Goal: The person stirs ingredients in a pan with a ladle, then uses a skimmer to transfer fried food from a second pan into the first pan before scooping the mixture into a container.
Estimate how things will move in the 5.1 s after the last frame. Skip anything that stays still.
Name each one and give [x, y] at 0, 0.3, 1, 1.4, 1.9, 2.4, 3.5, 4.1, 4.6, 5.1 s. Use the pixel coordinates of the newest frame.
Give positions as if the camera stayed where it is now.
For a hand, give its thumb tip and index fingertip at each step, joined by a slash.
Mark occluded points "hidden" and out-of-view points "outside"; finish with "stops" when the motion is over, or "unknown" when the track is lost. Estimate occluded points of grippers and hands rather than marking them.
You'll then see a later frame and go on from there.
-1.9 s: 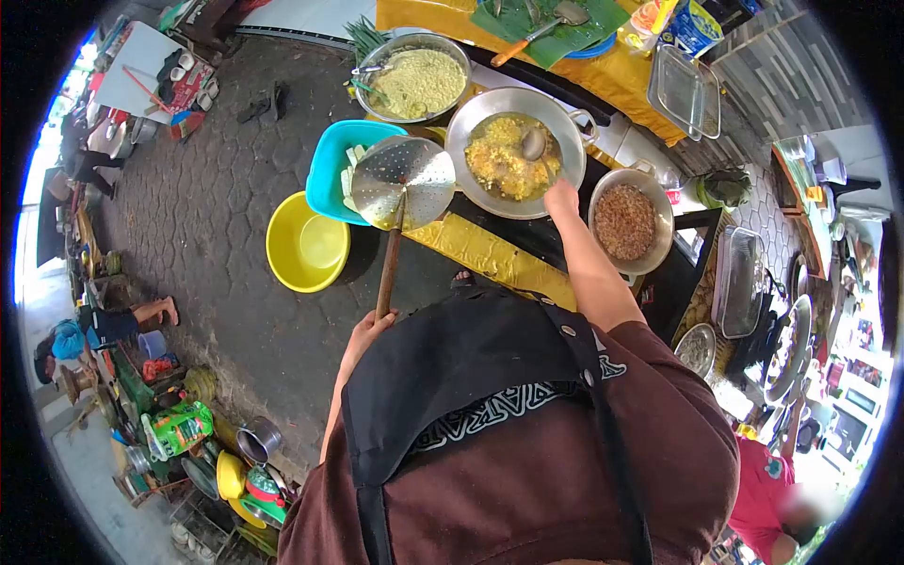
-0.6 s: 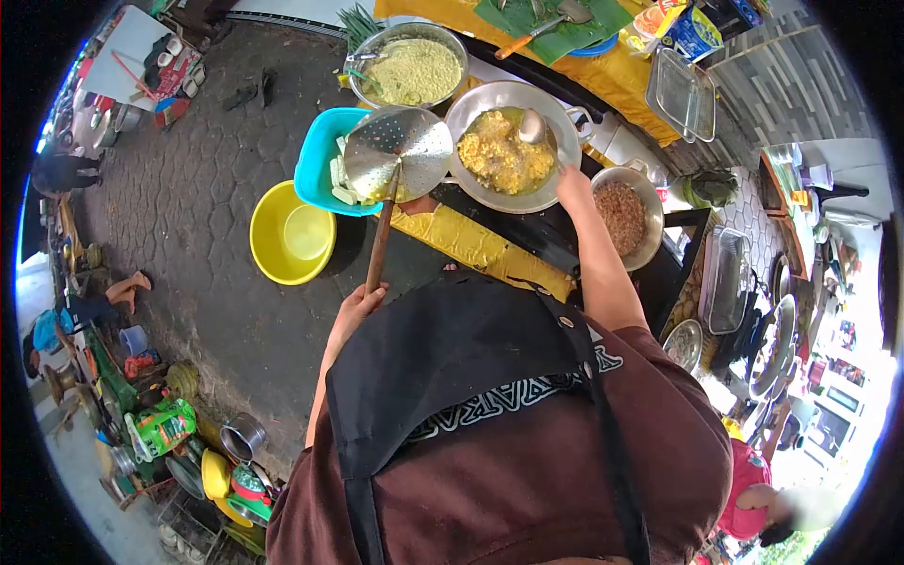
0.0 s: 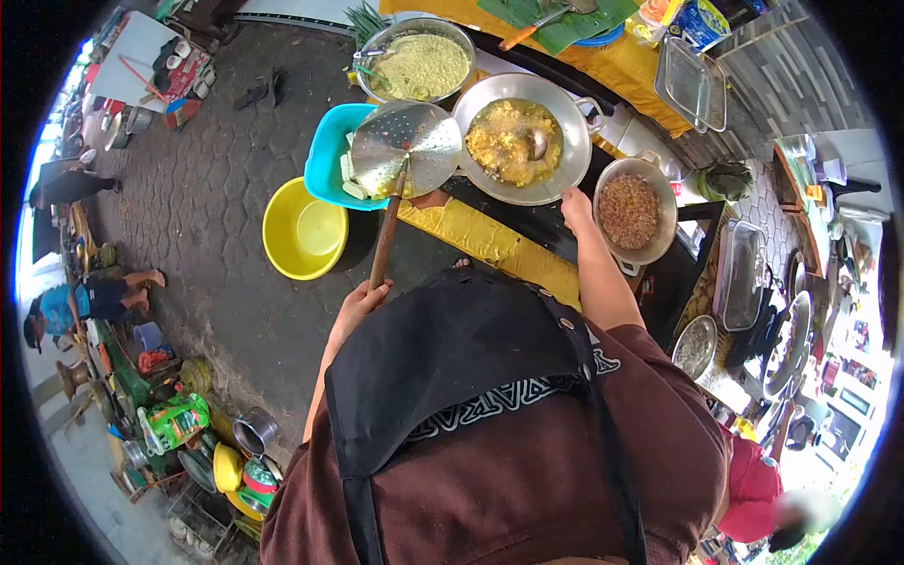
perforated metal skimmer with wooden handle: [403, 169] [398, 172] [412, 164] [415, 157] [407, 153] [408, 152] [419, 152] [414, 156] [412, 155] [422, 149]
long-handled steel ladle: [545, 157] [535, 162] [533, 171] [553, 162] [555, 116] [586, 148] [557, 165] [552, 172] [542, 180] [535, 174]
left hand: [385, 286]/[390, 285] [382, 287]/[387, 286] [392, 279]/[395, 278] [396, 272]/[400, 271] [396, 271]/[400, 269] [392, 268]/[397, 267] [397, 265]/[402, 265] [393, 269]/[399, 270] [391, 269]/[398, 270] [397, 264]/[403, 264]
right hand: [564, 193]/[565, 189] [555, 193]/[557, 188] [567, 203]/[560, 205] [586, 193]/[582, 195] [588, 114]/[582, 117] [609, 167]/[608, 178] [583, 218]/[583, 204] [575, 220]/[576, 210] [577, 231]/[571, 217] [578, 231]/[573, 209]

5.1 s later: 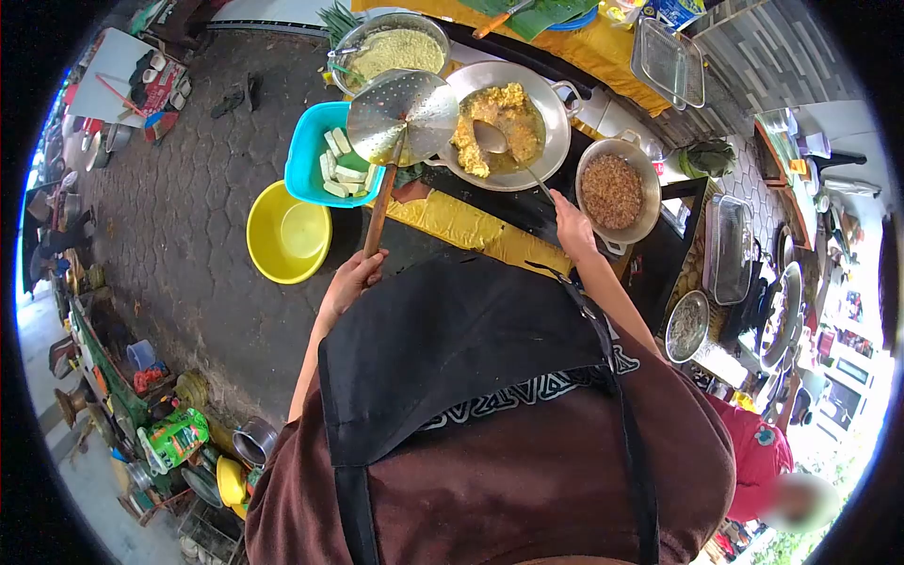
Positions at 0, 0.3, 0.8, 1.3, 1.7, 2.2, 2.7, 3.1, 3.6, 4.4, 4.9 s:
perforated metal skimmer with wooden handle: [400, 138] [395, 140] [384, 140] [384, 134] [399, 127] [401, 122] [405, 121] [405, 123] [415, 121] [502, 133] [593, 139]
long-handled steel ladle: [516, 158] [486, 158] [512, 160] [495, 156] [491, 151] [556, 134] [564, 146] [546, 138] [525, 133] [617, 188] [646, 235]
left hand: [381, 255]/[388, 255] [379, 257]/[386, 256] [374, 260]/[381, 258] [370, 261]/[376, 258] [378, 253]/[384, 251] [376, 246]/[383, 245] [380, 245]/[385, 245] [378, 249]/[384, 248] [387, 247]/[393, 246] [440, 235]/[440, 236] [526, 222]/[516, 228]
right hand: [562, 211]/[556, 190] [533, 203]/[526, 183] [549, 210]/[545, 192] [514, 197]/[511, 186] [523, 204]/[524, 187] [566, 183]/[569, 170] [577, 184]/[576, 176] [563, 182]/[565, 172] [555, 185]/[552, 166] [616, 251]/[618, 239] [657, 284]/[656, 277]

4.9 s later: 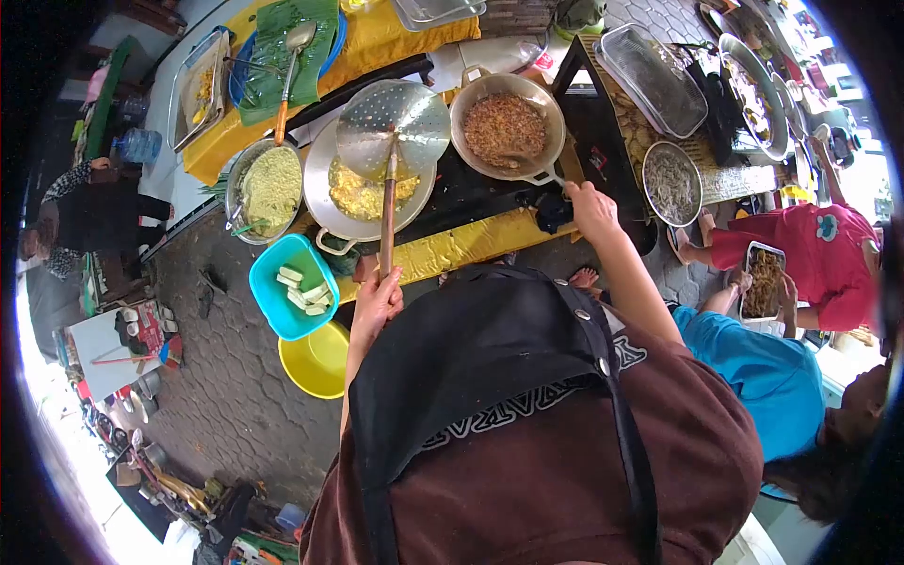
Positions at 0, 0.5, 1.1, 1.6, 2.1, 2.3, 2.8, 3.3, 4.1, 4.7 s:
perforated metal skimmer with wooden handle: [391, 153] [405, 142] [432, 130] [446, 111] [452, 104] [456, 101] [460, 99] [463, 111] [479, 143] [485, 143]
long-handled steel ladle: [531, 162] [521, 148] [547, 131] [544, 106] [525, 93] [550, 92] [564, 111] [540, 152] [516, 116] [572, 111]
left hand: [397, 271]/[398, 278] [413, 257]/[412, 268] [437, 217]/[431, 225] [443, 185]/[429, 184] [448, 179]/[436, 180] [449, 175]/[437, 175] [448, 168]/[438, 168] [462, 186]/[451, 187] [491, 193]/[486, 200] [484, 197]/[478, 203]
right hand: [578, 196]/[576, 189] [553, 168]/[552, 163] [580, 153]/[579, 147] [570, 119]/[569, 121] [561, 96]/[560, 99] [580, 97]/[580, 101] [593, 115]/[592, 117] [563, 165]/[559, 167] [541, 141]/[541, 142] [605, 134]/[601, 130]

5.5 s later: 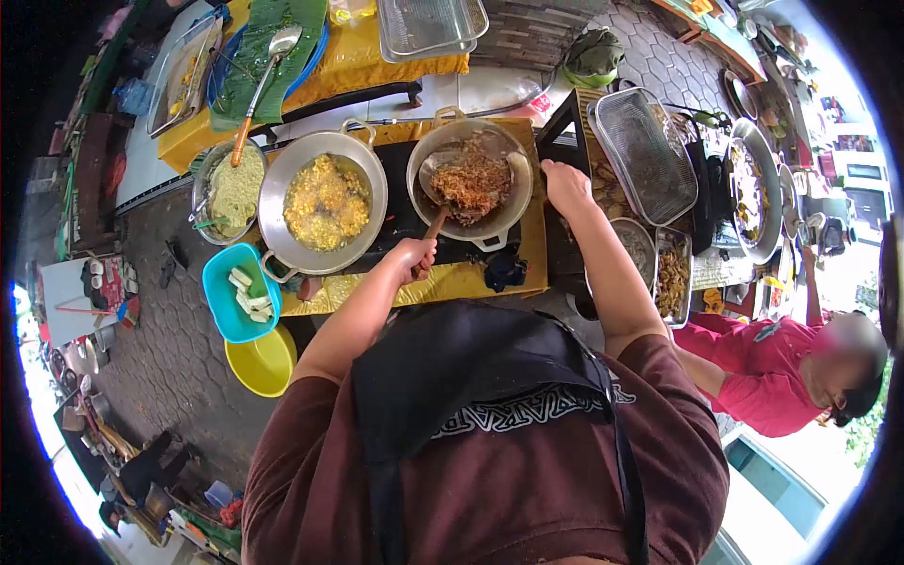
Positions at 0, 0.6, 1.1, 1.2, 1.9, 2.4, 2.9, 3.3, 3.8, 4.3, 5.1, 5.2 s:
perforated metal skimmer with wooden handle: [449, 202] [445, 197] [426, 193] [421, 189] [445, 197] [445, 196] [440, 209] [441, 214] [450, 220] [440, 204] [407, 198] [403, 194]
long-handled steel ladle: [514, 155] [497, 152] [532, 184] [532, 187] [512, 209] [517, 197] [496, 185] [486, 184] [491, 193] [474, 204] [521, 210] [525, 216]
left hand: [435, 240]/[435, 251] [431, 249]/[424, 255] [398, 258]/[392, 262] [391, 254]/[386, 257] [410, 253]/[402, 253] [409, 258]/[401, 258] [410, 273]/[402, 273] [412, 276]/[405, 278] [418, 282]/[412, 282] [413, 269]/[407, 269] [381, 265]/[376, 262] [373, 260]/[369, 257]
right hand: [553, 175]/[550, 172] [533, 168]/[530, 163] [565, 217]/[564, 207] [563, 222]/[562, 209] [526, 257]/[528, 240] [518, 258]/[528, 236] [497, 259]/[507, 228] [491, 263]/[498, 227] [497, 272]/[504, 236] [487, 273]/[487, 240] [534, 266]/[536, 249] [533, 261]/[534, 247]

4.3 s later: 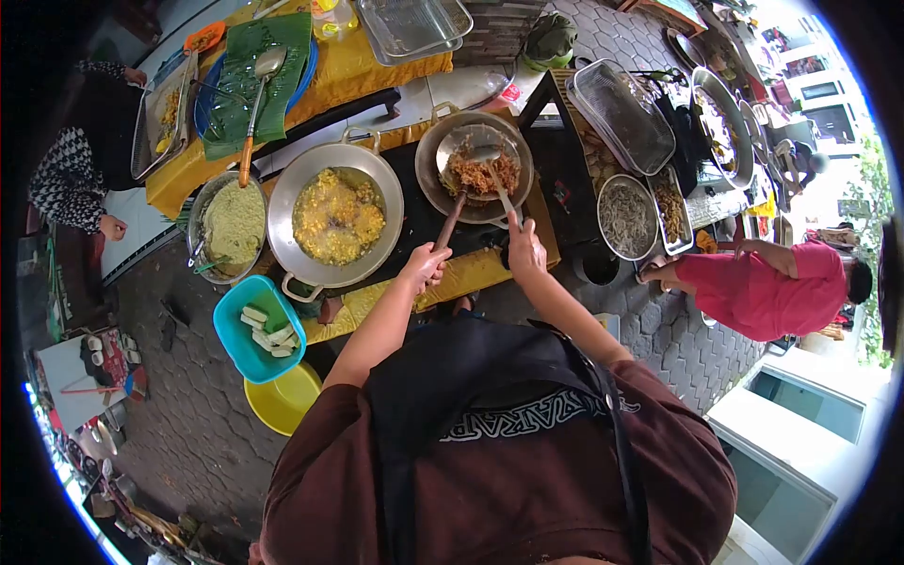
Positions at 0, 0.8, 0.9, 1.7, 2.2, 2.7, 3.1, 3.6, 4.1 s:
perforated metal skimmer with wooden handle: [466, 185] [435, 184] [430, 180] [469, 210] [485, 214] [489, 208] [482, 203] [476, 223] [475, 220]
long-handled steel ladle: [497, 179] [533, 183] [533, 190] [530, 172] [505, 170] [504, 159] [528, 141] [536, 160] [504, 170]
left hand: [453, 251]/[446, 253] [421, 253]/[413, 253] [413, 249]/[406, 248] [462, 270]/[463, 276] [497, 277]/[493, 283] [500, 262]/[496, 269] [494, 260]/[490, 266] [491, 284]/[486, 292] [490, 281]/[486, 289]
right hand: [522, 240]/[516, 210] [556, 230]/[554, 215] [551, 229]/[547, 217] [565, 200]/[562, 192] [540, 187]/[542, 188] [549, 180]/[554, 178] [579, 167]/[582, 165] [576, 172]/[576, 168] [543, 196]/[545, 192]

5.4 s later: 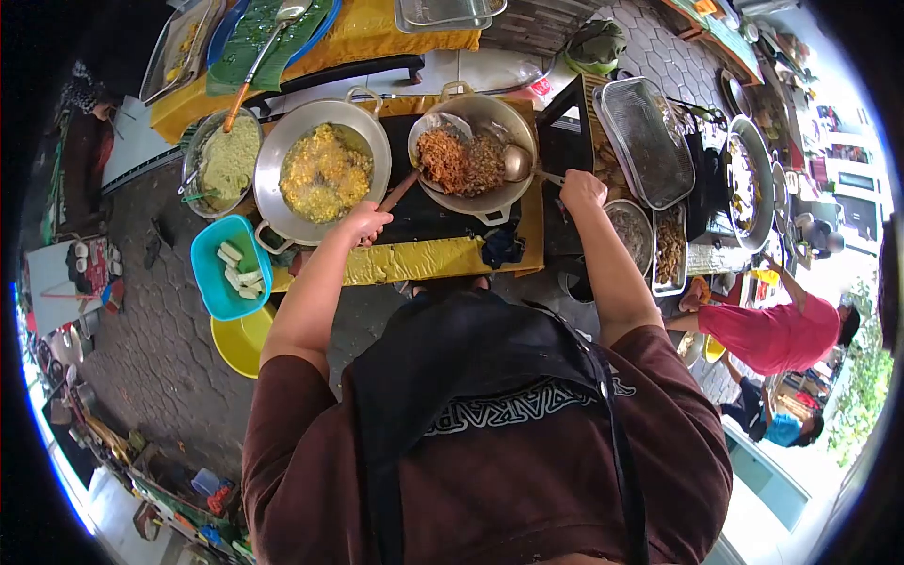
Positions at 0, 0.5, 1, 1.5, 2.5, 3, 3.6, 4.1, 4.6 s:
perforated metal skimmer with wooden handle: [425, 167] [458, 176] [457, 178] [452, 186] [464, 171] stops
long-handled steel ladle: [534, 171] [537, 149] [538, 143] [531, 144] [517, 112] [506, 102] [488, 122] [516, 131] [520, 143]
left hand: [392, 219]/[385, 219] [423, 230]/[417, 231] [429, 241]/[422, 244] [435, 251]/[428, 254] [457, 225]/[454, 232] [457, 228]/[450, 235] [454, 235]/[448, 239] [455, 245]/[449, 247] [458, 244]/[453, 248]
right hand: [574, 187]/[573, 186] [589, 193]/[588, 188] [585, 186]/[583, 181] [584, 188]/[578, 177] [572, 127]/[566, 122] [550, 113]/[547, 110] [526, 144]/[518, 137] [559, 175]/[547, 151] [574, 198]/[559, 170]

